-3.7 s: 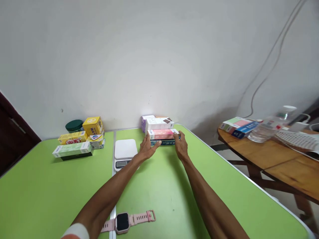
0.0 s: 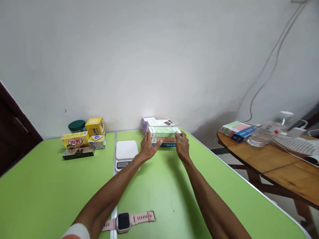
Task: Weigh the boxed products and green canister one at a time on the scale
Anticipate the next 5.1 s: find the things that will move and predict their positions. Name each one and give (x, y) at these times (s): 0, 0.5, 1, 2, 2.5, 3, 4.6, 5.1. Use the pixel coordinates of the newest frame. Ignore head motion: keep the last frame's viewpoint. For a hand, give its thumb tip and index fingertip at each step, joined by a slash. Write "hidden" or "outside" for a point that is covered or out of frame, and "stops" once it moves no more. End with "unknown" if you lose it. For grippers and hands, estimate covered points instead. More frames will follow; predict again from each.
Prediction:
black and white long box: (79, 153) (79, 153) (79, 153) (123, 147) (165, 129) stops
left hand: (162, 140)/(149, 130) (150, 148)/(140, 135) (70, 155)/(56, 156) (110, 157)/(105, 147) (106, 157)/(101, 150) (108, 159)/(103, 151) (134, 146)/(126, 135) (94, 148)/(89, 145)
right hand: (177, 132)/(179, 131) (175, 137)/(182, 133) (88, 159)/(96, 149) (129, 150)/(136, 141) (146, 151)/(147, 149) (143, 153)/(145, 149) (161, 138)/(168, 129) unknown

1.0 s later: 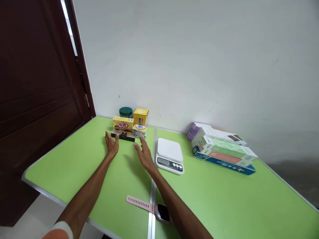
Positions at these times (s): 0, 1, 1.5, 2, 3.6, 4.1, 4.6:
black and white long box: (123, 135) (167, 144) (231, 142) stops
left hand: (119, 133)/(107, 131) (156, 149)/(149, 138) (150, 147)/(143, 139) (152, 150)/(145, 140) (186, 148)/(175, 133) (136, 135)/(131, 130) (133, 137)/(132, 136)
right hand: (136, 143)/(140, 136) (180, 150)/(186, 143) (197, 159)/(194, 157) (194, 159)/(192, 156) (232, 153)/(244, 145) unknown

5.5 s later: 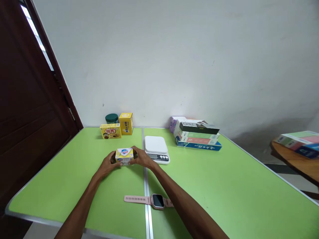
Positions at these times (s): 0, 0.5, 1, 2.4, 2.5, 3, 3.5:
stacked pair of soap boxes: (125, 156) (149, 141) (156, 141) (172, 144) (186, 149) (218, 156) (218, 155)
left hand: (123, 164)/(120, 152) (146, 146)/(143, 137) (151, 148)/(144, 136) (171, 146)/(162, 137) (186, 152)/(174, 141) (226, 162)/(204, 145) (149, 146)/(144, 139)
right hand: (129, 165)/(130, 154) (152, 148)/(154, 140) (160, 146)/(163, 136) (181, 144)/(178, 138) (196, 149)/(193, 143) (230, 155)/(222, 151) (218, 156)/(221, 149)

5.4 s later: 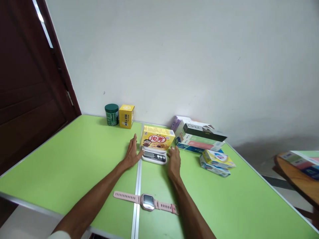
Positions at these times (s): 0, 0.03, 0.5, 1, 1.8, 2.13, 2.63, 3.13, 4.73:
yellow snack box with red lettering: (158, 139) (158, 139) (158, 139) (175, 144) (197, 154) (202, 155) stops
yellow cube box marked WATER: (127, 116) (127, 116) (127, 116) (127, 116) (127, 116) (127, 116) (127, 116) (128, 116) (157, 135)
left hand: (143, 151)/(135, 134) (142, 151)/(134, 134) (139, 149)/(129, 133) (161, 162)/(155, 141) (189, 181)/(179, 152) (194, 184)/(183, 152) (126, 134)/(120, 127) (131, 129)/(120, 120) (135, 140)/(131, 136)
right hand: (174, 149)/(174, 145) (174, 149)/(174, 145) (176, 150)/(176, 146) (185, 154)/(187, 146) (201, 163)/(208, 157) (201, 165)/(208, 160) (135, 129)/(139, 124) (124, 117)/(131, 112) (164, 151)/(171, 143)

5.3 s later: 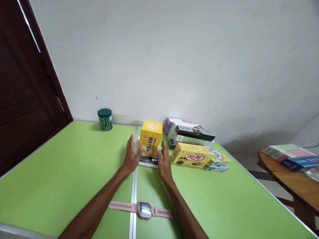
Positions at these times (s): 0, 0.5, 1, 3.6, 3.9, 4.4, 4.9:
yellow cube box marked WATER: (151, 138) (162, 146) (242, 185) (235, 173) stops
green canister: (105, 119) (105, 119) (105, 119) (131, 127) (153, 133) (154, 136) (154, 136)
right hand: (158, 148)/(162, 140) (162, 155)/(163, 146) (235, 189)/(234, 183) (128, 138)/(135, 132) (150, 143)/(156, 137) (160, 149)/(165, 144) (164, 153)/(164, 149)

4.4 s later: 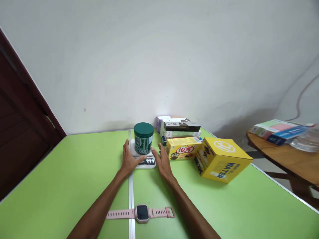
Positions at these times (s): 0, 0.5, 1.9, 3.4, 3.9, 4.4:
yellow cube box marked WATER: (223, 160) (223, 160) (223, 160) (231, 168) (166, 156) (142, 137)
green canister: (144, 138) (144, 138) (164, 145) (190, 150) stops
left hand: (143, 154)/(128, 140) (122, 149)/(118, 146) (173, 159)/(160, 143) (236, 198)/(214, 170) (172, 181)/(155, 156) (143, 147)/(138, 135)
right hand: (151, 149)/(156, 143) (156, 152)/(156, 148) (167, 157)/(174, 146) unknown

